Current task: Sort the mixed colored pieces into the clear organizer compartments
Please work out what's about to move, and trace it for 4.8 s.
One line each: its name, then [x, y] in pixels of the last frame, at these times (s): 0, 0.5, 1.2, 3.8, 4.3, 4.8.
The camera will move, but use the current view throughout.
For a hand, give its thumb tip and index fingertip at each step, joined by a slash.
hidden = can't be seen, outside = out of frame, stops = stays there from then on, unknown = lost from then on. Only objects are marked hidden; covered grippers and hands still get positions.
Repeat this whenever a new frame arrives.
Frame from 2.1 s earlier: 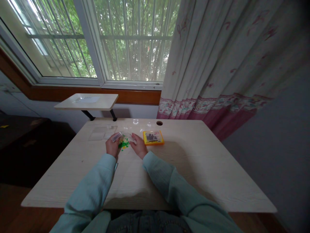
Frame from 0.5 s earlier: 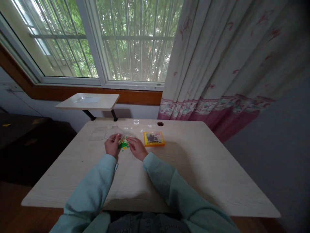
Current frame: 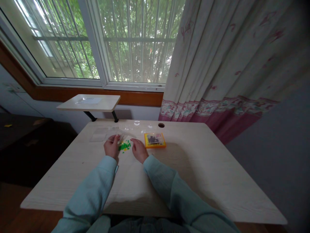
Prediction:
clear hinged plastic box: [124, 138] [123, 138] [120, 138] [77, 142] [80, 141] [85, 140]
right hand: [134, 146]/[129, 139] [132, 144]/[127, 136] [128, 140]/[122, 135] [163, 132]/[161, 131] [158, 146]/[156, 131] [156, 144]/[154, 132]

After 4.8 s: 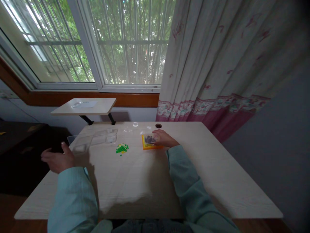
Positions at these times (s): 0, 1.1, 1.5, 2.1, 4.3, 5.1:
clear hinged plastic box: [152, 139] [126, 141] [126, 142] [126, 142] [123, 141] [121, 142]
left hand: [69, 143]/[54, 144] [129, 145]/[125, 140] [130, 145]/[127, 140] [128, 144]/[127, 141] [115, 137]/[121, 136] [113, 140]/[117, 136]
right hand: [154, 145]/[152, 133] [132, 146]/[128, 141] [132, 148]/[129, 143] [129, 148]/[130, 145] [131, 146]/[130, 141] [132, 147]/[129, 142]

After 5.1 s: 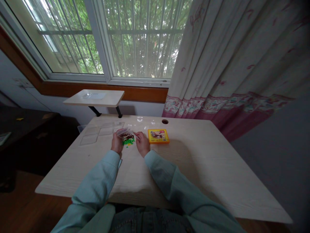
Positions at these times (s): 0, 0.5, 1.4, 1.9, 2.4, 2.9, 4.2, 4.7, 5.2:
clear hinged plastic box: [127, 134] [127, 133] [127, 132] [114, 131] [108, 135] [102, 139] stops
yellow hinged plastic case: [158, 136] [158, 136] [158, 136] [158, 136] [158, 136] hidden [140, 134] [133, 132] [133, 133]
left hand: [119, 132]/[124, 129] [122, 132]/[123, 130] [122, 131]/[124, 128] [111, 129]/[109, 127] unknown
right hand: [138, 140]/[135, 135] [139, 138]/[136, 135] [140, 134]/[138, 131] [136, 138]/[134, 130] [156, 122]/[154, 117] unknown

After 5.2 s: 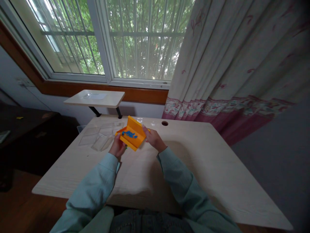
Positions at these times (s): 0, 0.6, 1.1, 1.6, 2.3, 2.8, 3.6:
yellow hinged plastic case: [133, 135] [135, 129] [139, 121] [141, 123] [136, 129] stops
left hand: [120, 132]/[127, 129] [119, 130]/[124, 127] [118, 131]/[120, 128] [122, 132]/[125, 131] stops
right hand: [141, 128]/[140, 133] [139, 129]/[136, 134] [141, 124]/[139, 125] [142, 127]/[141, 127] [138, 135]/[137, 131] stops

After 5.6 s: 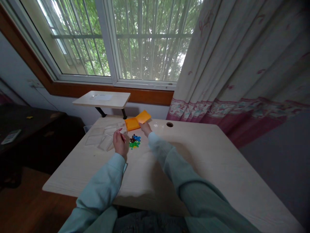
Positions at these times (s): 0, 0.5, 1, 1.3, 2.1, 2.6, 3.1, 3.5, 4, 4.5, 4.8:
pile of small colored pieces: [135, 142] [135, 142] [135, 142] [135, 142] [135, 142] [135, 142] [135, 142] [137, 141] [141, 142] [160, 152] [164, 154]
left hand: [119, 131]/[122, 129] [121, 132]/[124, 129] [163, 168]/[162, 150] [164, 169]/[162, 153] [164, 169]/[162, 154] unknown
right hand: [139, 121]/[137, 121] [143, 125]/[142, 130] [176, 163]/[179, 145] [176, 167]/[180, 152] unknown

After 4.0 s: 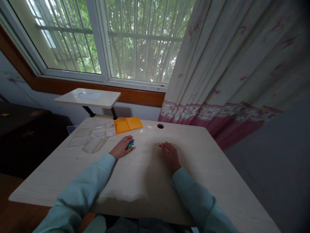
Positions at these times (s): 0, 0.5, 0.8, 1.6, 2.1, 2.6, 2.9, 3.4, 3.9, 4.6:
yellow hinged plastic case: [128, 124] [128, 124] [128, 124] [128, 124] [128, 124] [128, 124] [128, 124] [127, 126] [162, 130] [176, 136]
pile of small colored pieces: [130, 144] [149, 154] [152, 156] [148, 155] [149, 155] [152, 157] [153, 158] stops
left hand: [135, 148]/[135, 141] [153, 157]/[154, 153] [155, 160]/[158, 155] [140, 159]/[146, 152] [143, 155]/[147, 149] [156, 164]/[158, 150] [154, 161]/[159, 155] [153, 162]/[158, 157] [154, 162]/[157, 159] [154, 162]/[156, 159]
right hand: [162, 146]/[159, 146] [162, 146]/[159, 147] [159, 148]/[157, 148] [153, 161]/[152, 149] [155, 153]/[153, 148] [159, 145]/[155, 143] [138, 133]/[138, 129] [130, 132]/[130, 131] [160, 138]/[161, 138] [173, 144]/[172, 143]

